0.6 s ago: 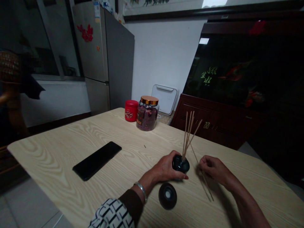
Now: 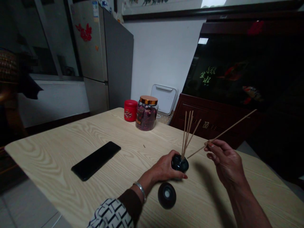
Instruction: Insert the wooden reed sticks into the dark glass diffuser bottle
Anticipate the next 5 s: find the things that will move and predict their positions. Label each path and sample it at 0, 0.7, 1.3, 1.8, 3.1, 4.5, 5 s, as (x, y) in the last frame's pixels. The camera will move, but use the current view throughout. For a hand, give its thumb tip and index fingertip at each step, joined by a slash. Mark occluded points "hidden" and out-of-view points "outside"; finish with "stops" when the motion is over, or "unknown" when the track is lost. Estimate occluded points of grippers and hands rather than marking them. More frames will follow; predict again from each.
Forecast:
dark glass diffuser bottle: (180, 165) (179, 164) (178, 164) (181, 158) (185, 148) (183, 147) (180, 158)
bunch of wooden reed sticks: hidden hidden (187, 133) (187, 129) (191, 119) (191, 120) (189, 130)
wooden reed stick: (221, 134) (196, 132) hidden hidden hidden hidden hidden
left hand: (188, 180)/(181, 157) (188, 180)/(182, 158) (186, 180)/(181, 157) (183, 176)/(174, 145) (177, 157)/(178, 152) (173, 144)/(173, 142) (181, 170)/(177, 147)
right hand: (209, 143)/(211, 142) (189, 150)/(189, 151) (183, 162)/(184, 153) (179, 158)/(182, 149) (193, 153)/(189, 155) (190, 141)/(193, 134) unknown

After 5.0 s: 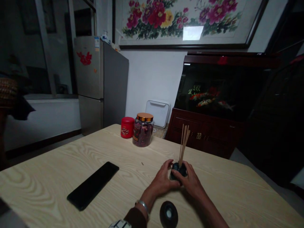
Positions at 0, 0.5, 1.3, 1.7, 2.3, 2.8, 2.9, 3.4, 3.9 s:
dark glass diffuser bottle: (178, 172) (176, 178) (177, 178) (176, 177) stops
round black bottle cap: (169, 215) (169, 215) (167, 215) (189, 168) (180, 167) stops
bunch of wooden reed sticks: (183, 144) (221, 135) (224, 209) stops
left hand: (179, 184)/(174, 161) (184, 194)/(179, 172) stops

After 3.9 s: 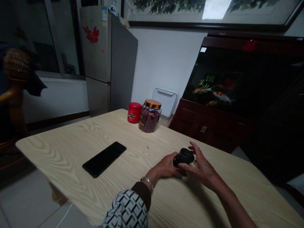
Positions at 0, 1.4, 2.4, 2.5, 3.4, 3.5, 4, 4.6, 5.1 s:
dark glass diffuser bottle: (179, 163) (180, 164) (179, 163) (178, 163) (189, 176) (189, 176) (189, 176) (189, 176) (183, 169)
round black bottle cap: (187, 155) (186, 155) (186, 156) (186, 156) (198, 164) (198, 164) (198, 164) (192, 159) (190, 161)
left hand: (186, 178)/(184, 158) (187, 177)/(184, 158) (186, 175)/(184, 160) (186, 175)/(185, 160) (191, 138)/(177, 151) (196, 121)/(185, 142) (183, 123)/(179, 146) (186, 163)/(179, 150) (190, 179)/(186, 164)
right hand: (182, 161)/(189, 143) (204, 149)/(204, 146) (183, 158)/(186, 150) (183, 159)/(186, 150) (254, 150)/(241, 179) (281, 138)/(261, 173) (258, 141)/(248, 173) (188, 159)/(192, 155) (189, 171)/(182, 145)

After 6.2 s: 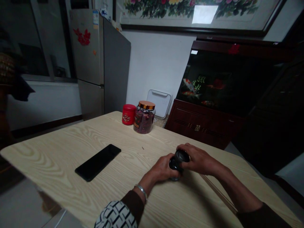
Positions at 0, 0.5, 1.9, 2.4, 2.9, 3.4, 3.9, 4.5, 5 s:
round black bottle cap: (182, 156) (185, 197) (173, 196) stops
wooden reed stick: hidden hidden (193, 172) (212, 142) (204, 135) (190, 137) (185, 138) stops
wooden reed stick: hidden hidden hidden hidden hidden hidden hidden (194, 172) (206, 144)
right hand: (181, 162)/(178, 150) (184, 205)/(187, 190) (193, 169)/(198, 176) (205, 151)/(205, 150) (196, 144)/(196, 142) (184, 151)/(184, 151) (194, 157)/(193, 158) (193, 167)/(195, 170) (206, 145)/(205, 146)

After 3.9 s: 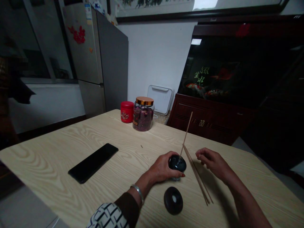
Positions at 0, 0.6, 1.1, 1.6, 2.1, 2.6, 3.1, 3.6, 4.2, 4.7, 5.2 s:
wooden reed stick: hidden (198, 172) (210, 141) (205, 137) (189, 140) stops
wooden reed stick: hidden hidden hidden hidden hidden hidden hidden (197, 170) (199, 166) (212, 137) (210, 135)
right hand: (197, 156)/(196, 157) (197, 166)/(199, 170) (210, 142)/(209, 143) (199, 142)/(199, 144) (187, 154)/(187, 157) (195, 168)/(198, 171) (196, 169)/(198, 170) (197, 170)/(197, 169) (199, 162)/(201, 166) (206, 142)/(207, 144) (199, 143)/(202, 145)

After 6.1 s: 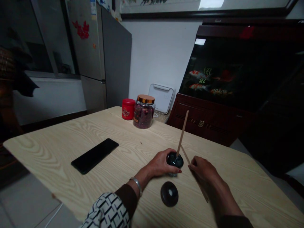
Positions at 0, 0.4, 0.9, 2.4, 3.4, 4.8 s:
wooden reed stick: hidden (192, 169) (197, 156) (185, 136) (185, 136) hidden
wooden reed stick: hidden hidden hidden hidden (193, 172) (189, 166)
right hand: (191, 165)/(193, 166) (192, 166)/(192, 166) (197, 152)/(196, 153) (188, 156)/(188, 156) (207, 141)/(206, 138) (192, 165)/(191, 166)

